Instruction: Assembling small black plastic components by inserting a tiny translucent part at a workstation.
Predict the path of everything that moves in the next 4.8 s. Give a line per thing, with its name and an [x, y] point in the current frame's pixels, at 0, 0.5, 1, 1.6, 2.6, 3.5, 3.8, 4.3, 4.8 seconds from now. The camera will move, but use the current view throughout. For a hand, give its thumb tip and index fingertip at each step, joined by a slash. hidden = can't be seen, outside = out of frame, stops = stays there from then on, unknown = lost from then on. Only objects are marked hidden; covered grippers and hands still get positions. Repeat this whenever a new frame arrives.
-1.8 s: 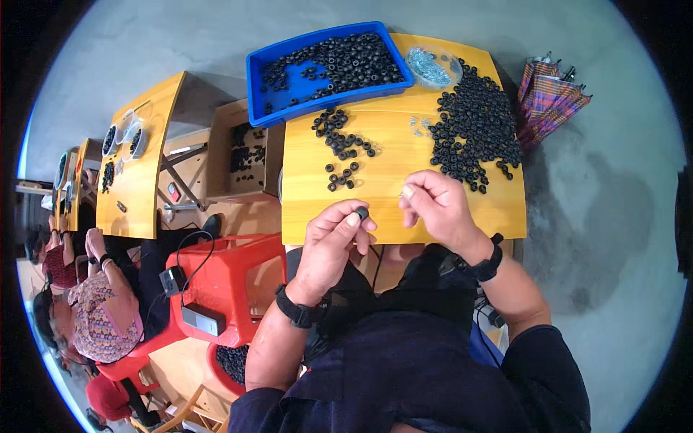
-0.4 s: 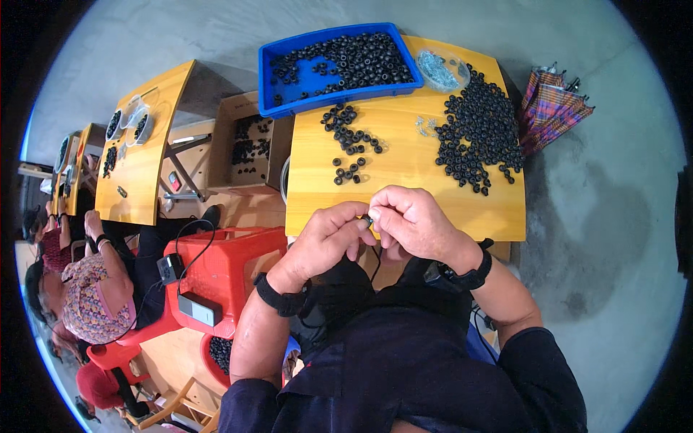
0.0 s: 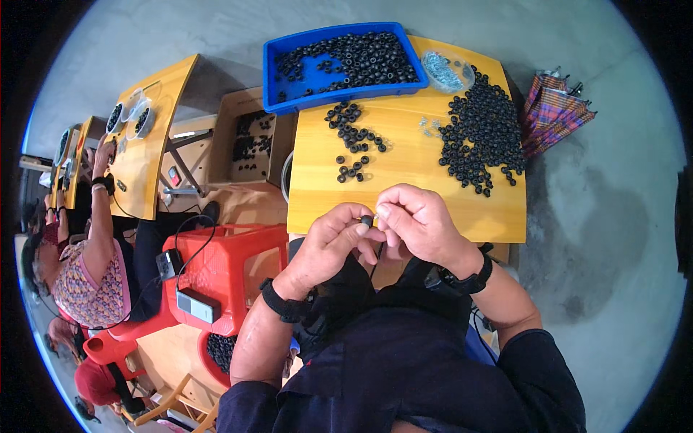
black plastic cap: [366, 221] [367, 219] [372, 222] [372, 228] [379, 231] [372, 228] [357, 215] [359, 215] [363, 217]
small black plastic ring: hidden hidden hidden hidden hidden hidden hidden [383, 186] [374, 209]
left hand: [363, 225]/[372, 220] [361, 225]/[373, 215] [364, 226]/[376, 215] [371, 231]/[385, 224] [376, 238]/[384, 227] [372, 232]/[378, 226] [354, 222]/[361, 209] [356, 222]/[364, 209] [360, 224]/[369, 214]
right hand: [383, 209]/[379, 217] [388, 211]/[386, 213] [384, 215]/[381, 220] [383, 228]/[378, 228] [365, 150]/[365, 147] [364, 154]/[362, 153] [368, 159]/[368, 158] [391, 187]/[384, 184] [383, 213]/[374, 206]

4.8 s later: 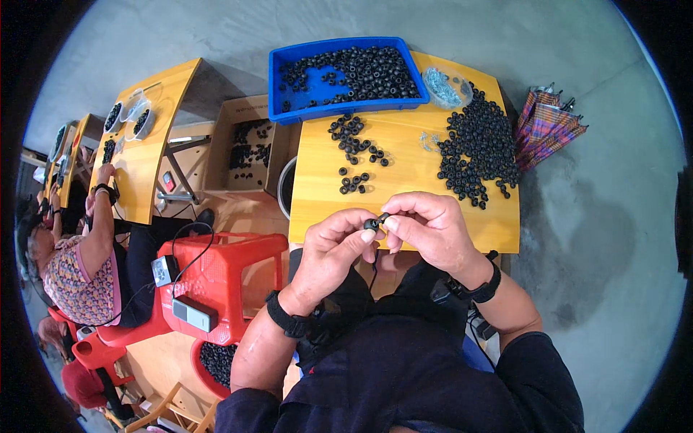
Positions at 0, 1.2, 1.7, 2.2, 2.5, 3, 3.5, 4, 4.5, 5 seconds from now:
black plastic cap: [371, 225] [372, 230] [377, 239] [380, 252] [378, 254] [379, 256] [376, 253] [428, 188] hidden hidden
small black plastic ring: [383, 218] [379, 228] [382, 239] hidden hidden hidden hidden hidden hidden hidden
left hand: [369, 233]/[378, 223] [374, 236]/[380, 228] [379, 245]/[385, 240] [386, 260]/[388, 256] [384, 263]/[386, 257] [386, 266]/[392, 261] [383, 261]/[392, 252] [339, 191]/[338, 186] [328, 188]/[325, 185] [339, 196]/[338, 192]
right hand: [392, 222]/[383, 215] [387, 225]/[379, 227] [387, 233]/[378, 236] [392, 251]/[384, 252] [389, 250]/[383, 251] [387, 251]/[382, 272] [380, 251]/[379, 270] [425, 191]/[435, 189] [399, 173]/[403, 169] [382, 177]/[384, 174]

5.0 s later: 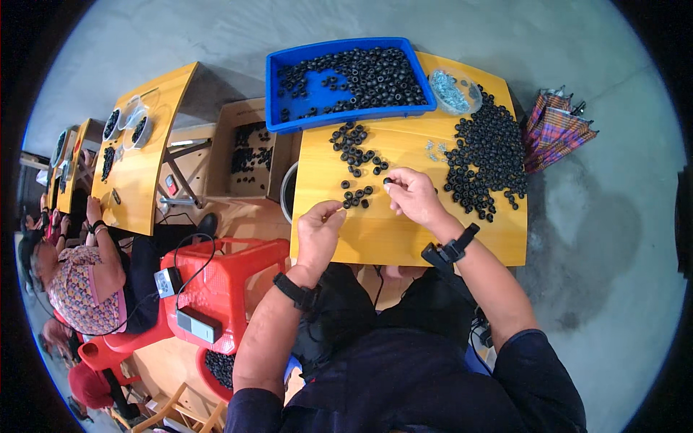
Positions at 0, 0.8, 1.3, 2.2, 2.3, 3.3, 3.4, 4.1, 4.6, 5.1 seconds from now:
black plastic cap: [388, 181] [376, 213] [366, 239] [371, 252] [370, 254] [367, 260] [364, 258] [361, 251] [355, 248] [363, 253]
small black plastic ring: hidden hidden hidden hidden hidden hidden hidden hidden [358, 193] [381, 217]
tiny translucent insert: hidden hidden hidden [375, 248] [375, 251] [371, 256] [370, 255] [367, 250] [360, 245] [366, 247]
left hand: [341, 211]/[341, 206] [371, 243]/[373, 246] [365, 245]/[368, 237] [371, 256]/[375, 244] [372, 256]/[376, 246] [372, 266]/[375, 253] [370, 265]/[374, 251] [368, 260]/[370, 247] stops
right hand: [387, 190]/[389, 186] [383, 238]/[385, 233] [398, 169]/[403, 168] [388, 252]/[377, 243] [385, 255]/[376, 248] [376, 178]/[373, 177] [367, 168]/[366, 169] [353, 172]/[361, 173] [363, 187]/[360, 185] [389, 216]/[382, 213]

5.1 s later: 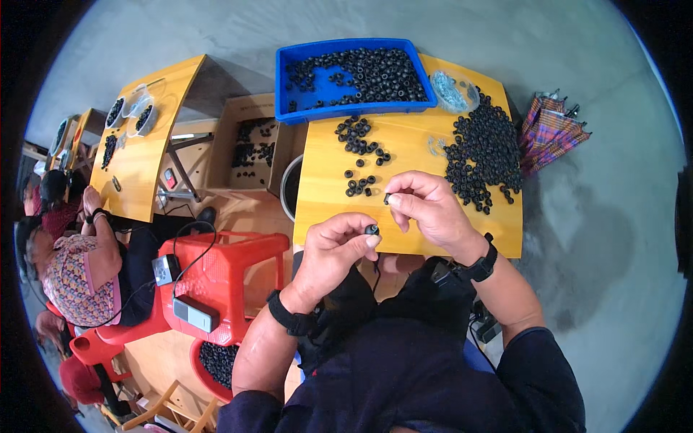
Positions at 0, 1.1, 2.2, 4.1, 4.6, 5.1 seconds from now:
black plastic cap: [371, 229] [374, 232] [374, 233] [389, 253] [392, 239] [394, 227]
small black plastic ring: [388, 199] [383, 226] [379, 232] hidden hidden hidden
left hand: [374, 238]/[375, 227] [377, 240]/[378, 229] [378, 242]/[380, 231] [394, 258]/[400, 257] [395, 288]/[400, 284] [399, 288]/[405, 283]
right hand: [395, 198]/[388, 195] [392, 229]/[385, 222] [385, 230]/[380, 229] [398, 247]/[392, 266] [395, 274]/[392, 288] [395, 274]/[392, 297]

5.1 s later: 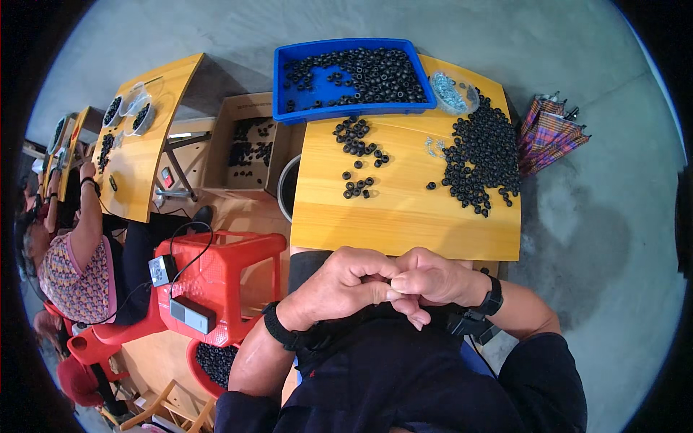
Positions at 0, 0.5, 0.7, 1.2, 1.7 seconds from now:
black plastic cap: [392, 230] [394, 220] [418, 188] [421, 184] [424, 180]
left hand: [397, 292]/[403, 287] [377, 252]/[376, 232] [351, 229]/[347, 219] [359, 187]/[350, 155] [363, 193]/[357, 157]
right hand: [393, 278]/[390, 300] [391, 225]/[398, 230] [418, 194]/[427, 194] [408, 181]/[407, 168] [382, 179]/[379, 166]

